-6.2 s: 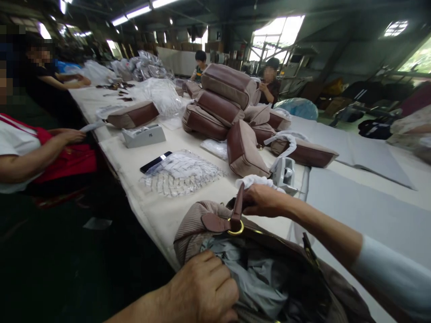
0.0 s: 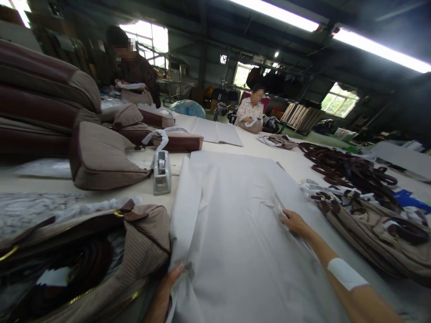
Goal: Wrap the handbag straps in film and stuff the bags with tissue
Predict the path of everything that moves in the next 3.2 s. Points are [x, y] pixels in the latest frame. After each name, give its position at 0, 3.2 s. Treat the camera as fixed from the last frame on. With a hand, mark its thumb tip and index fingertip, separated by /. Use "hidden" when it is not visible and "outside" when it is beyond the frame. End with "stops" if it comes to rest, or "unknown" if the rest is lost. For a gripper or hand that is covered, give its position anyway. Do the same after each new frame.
right hand: [275, 216]/[275, 217] [193, 293]/[193, 294]

